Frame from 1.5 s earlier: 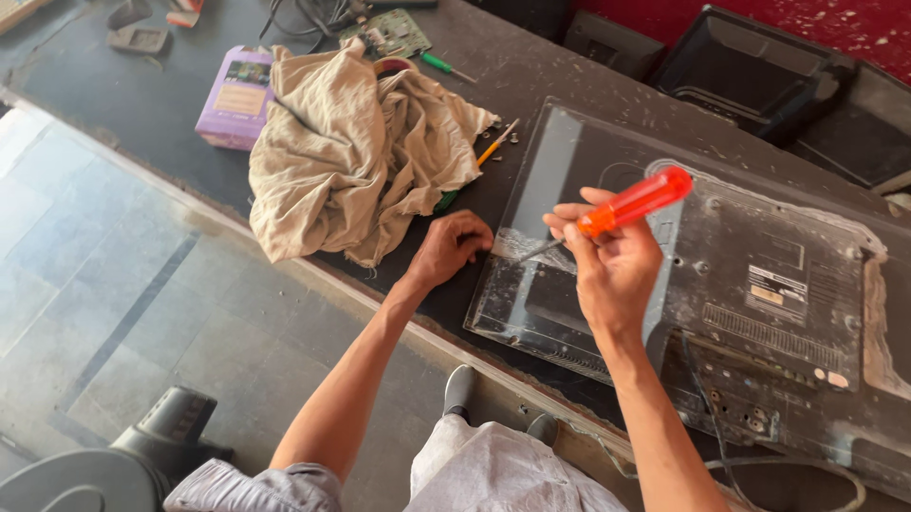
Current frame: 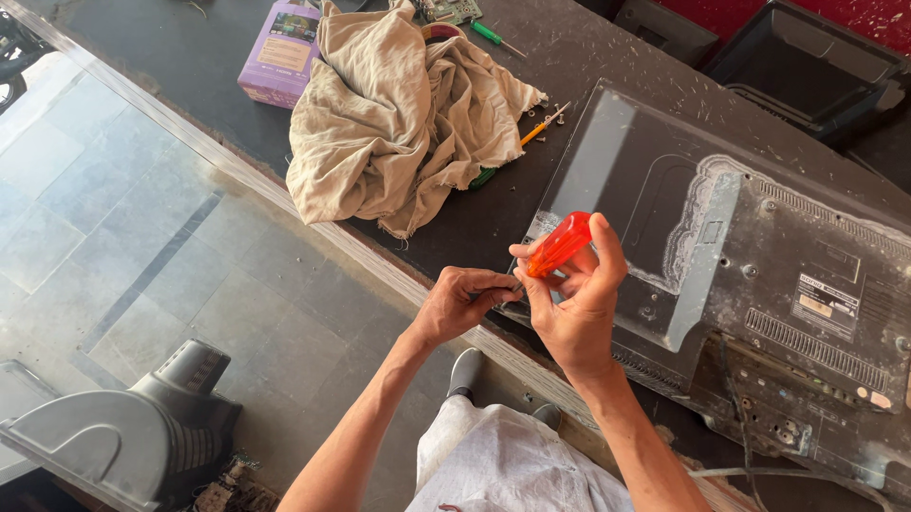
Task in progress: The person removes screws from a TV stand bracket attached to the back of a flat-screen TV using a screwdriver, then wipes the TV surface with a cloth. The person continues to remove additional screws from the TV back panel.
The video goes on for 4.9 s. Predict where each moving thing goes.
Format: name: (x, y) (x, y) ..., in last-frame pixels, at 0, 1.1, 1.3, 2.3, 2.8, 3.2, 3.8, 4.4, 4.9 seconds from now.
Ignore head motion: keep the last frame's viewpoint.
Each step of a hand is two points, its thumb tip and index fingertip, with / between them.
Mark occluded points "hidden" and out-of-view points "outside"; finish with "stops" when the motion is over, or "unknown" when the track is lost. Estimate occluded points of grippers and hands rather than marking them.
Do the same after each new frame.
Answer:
red-handled screwdriver: (552, 250) (548, 261) (545, 267) (563, 303) (535, 285) (525, 286) (533, 287) (532, 285) (537, 279)
left hand: (511, 294)/(519, 280) (506, 289)/(517, 276) (508, 290)/(513, 279) (539, 283)/(550, 274) (527, 286)/(533, 281) (528, 286)/(527, 276) (533, 286)/(537, 274) stops
right hand: (523, 267)/(592, 218) (514, 277)/(581, 229) (518, 274)/(564, 238) (598, 240)/(581, 276) (534, 283)/(536, 263) (542, 278)/(559, 263) (538, 291)/(524, 272) (523, 291)/(522, 273) (534, 279)/(536, 260)

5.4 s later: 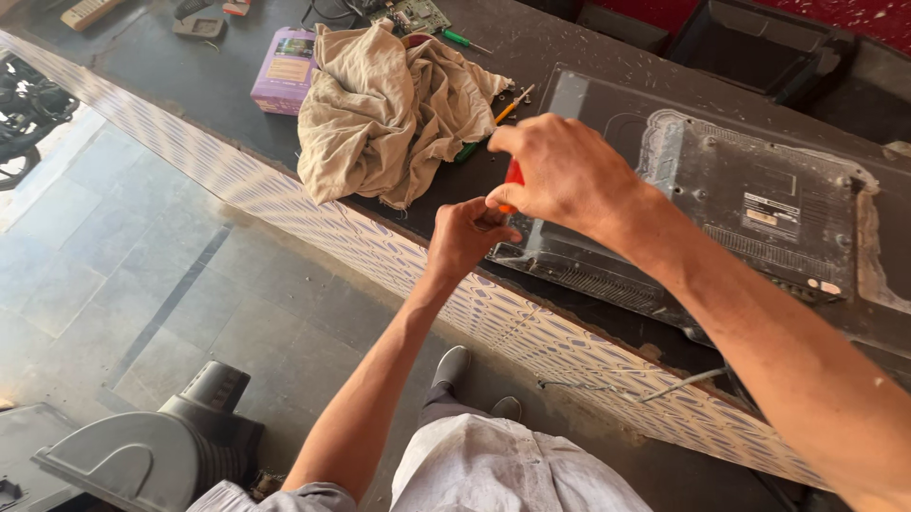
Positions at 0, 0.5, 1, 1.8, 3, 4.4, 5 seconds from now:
red-handled screwdriver: (511, 182) (531, 201) (548, 204) (576, 211) (558, 234) (574, 199) (568, 201)
left hand: (515, 233)/(504, 219) (484, 257)/(491, 245) (490, 263)/(491, 251) (506, 212)/(529, 200) (541, 272)/(547, 261) (552, 258)/(559, 246) (554, 257)/(557, 243)
right hand: (496, 203)/(503, 163) (515, 202)/(516, 141) (554, 208)/(572, 146) (580, 209)/(602, 162) (589, 200)/(566, 239) (550, 205)/(572, 146) (548, 210)/(566, 153)

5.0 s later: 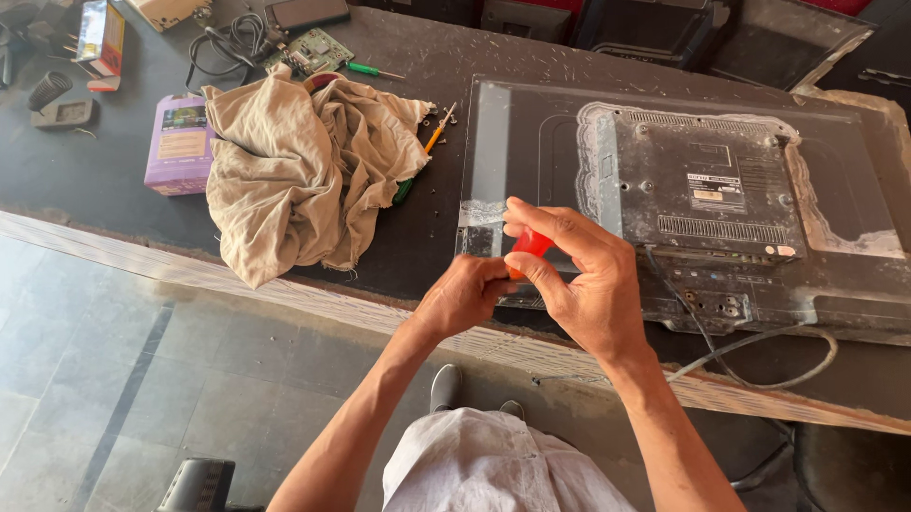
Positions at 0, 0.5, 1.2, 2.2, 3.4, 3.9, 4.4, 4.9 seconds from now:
red-handled screwdriver: (527, 249) (522, 250) (526, 250) (562, 209) (570, 182) (566, 169) (553, 164) (546, 183)
left hand: (522, 288)/(522, 271) (521, 291)/(511, 273) (520, 292)/(519, 272) (499, 280)/(510, 238) (485, 243)/(515, 210) (491, 236)/(525, 204) (505, 230)/(522, 205) (526, 216)/(536, 198)
right hand: (507, 260)/(512, 200) (507, 261)/(512, 204) (513, 262)/(515, 202) (559, 212)/(587, 136) (573, 175)/(601, 110) (561, 165)/(588, 102) (533, 161)/(563, 101) (599, 114)/(567, 157)

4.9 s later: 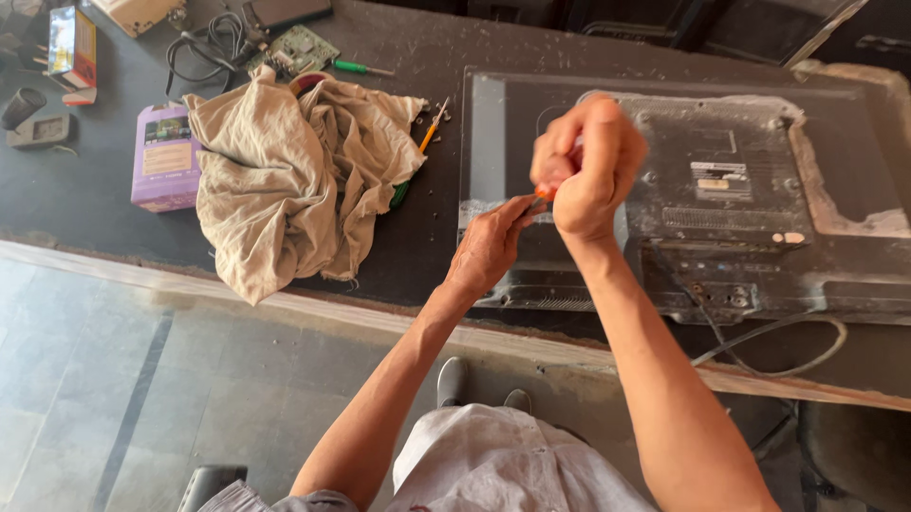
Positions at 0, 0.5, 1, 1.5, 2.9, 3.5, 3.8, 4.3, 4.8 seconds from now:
red-handled screwdriver: (548, 188) (541, 163) (558, 156) (551, 172) (544, 140) (522, 148) (518, 150) (530, 161) (645, 160)
left hand: (526, 216)/(536, 197) (520, 213)/(524, 207) (530, 205)/(540, 191) (536, 199)/(542, 197) (531, 210)/(529, 204) (500, 227)/(507, 217) (497, 233)/(504, 221) (505, 234)/(506, 223) (508, 228)/(504, 223)
right hand: (601, 115)/(569, 159) (525, 144)/(538, 89) (558, 135)/(555, 91) (598, 76)/(559, 126) (528, 120)/(546, 48) (502, 168)/(542, 127) (508, 187)/(512, 175) (511, 189)/(522, 170) (597, 174)/(640, 137)

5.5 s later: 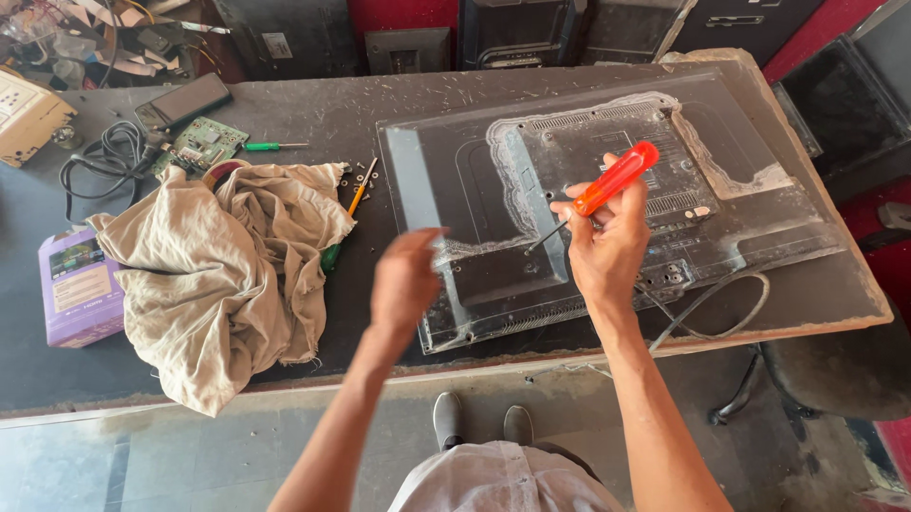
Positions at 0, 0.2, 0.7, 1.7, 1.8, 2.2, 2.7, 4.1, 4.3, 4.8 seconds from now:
red-handled screwdriver: (599, 192) (595, 191) (586, 190) (574, 184) (571, 187) (572, 192) (547, 194) (573, 177) (582, 177) (598, 190)
left hand: (426, 257)/(439, 230) (504, 255)/(519, 229) (534, 242)/(541, 229) (526, 243)/(537, 230) (525, 244)/(537, 229) (530, 243)/(538, 231) (540, 235)/(544, 226) (522, 258)/(523, 242) (523, 260)/(522, 248) (518, 257)/(520, 254)
right hand: (573, 206)/(608, 160) (568, 203)/(603, 158) (560, 204)/(594, 159) (544, 205)/(588, 168) (542, 205)/(586, 167) (572, 165)/(614, 142) (558, 128)/(541, 156) (534, 211)/(544, 194) (543, 213)/(550, 194) (568, 213)/(576, 198)

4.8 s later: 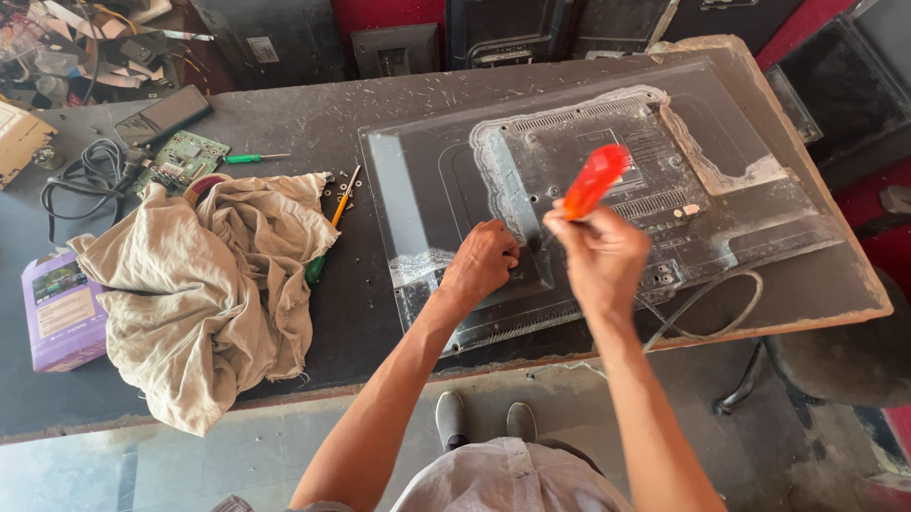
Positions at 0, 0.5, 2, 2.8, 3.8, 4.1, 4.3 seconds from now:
red-handled screwdriver: (585, 195) (744, 281) (653, 263) (653, 267) (659, 263) stops
left hand: (509, 261)/(511, 258) (356, 260)/(363, 257) (587, 293)/(594, 286) (590, 292)/(601, 278) (605, 286)/(602, 278) (604, 288)/(598, 279) (606, 290)/(590, 278)
right hand: (556, 219)/(563, 203) (696, 283)/(752, 250) (613, 276)/(685, 206) (644, 264)/(648, 215) (630, 266)/(649, 213) stops

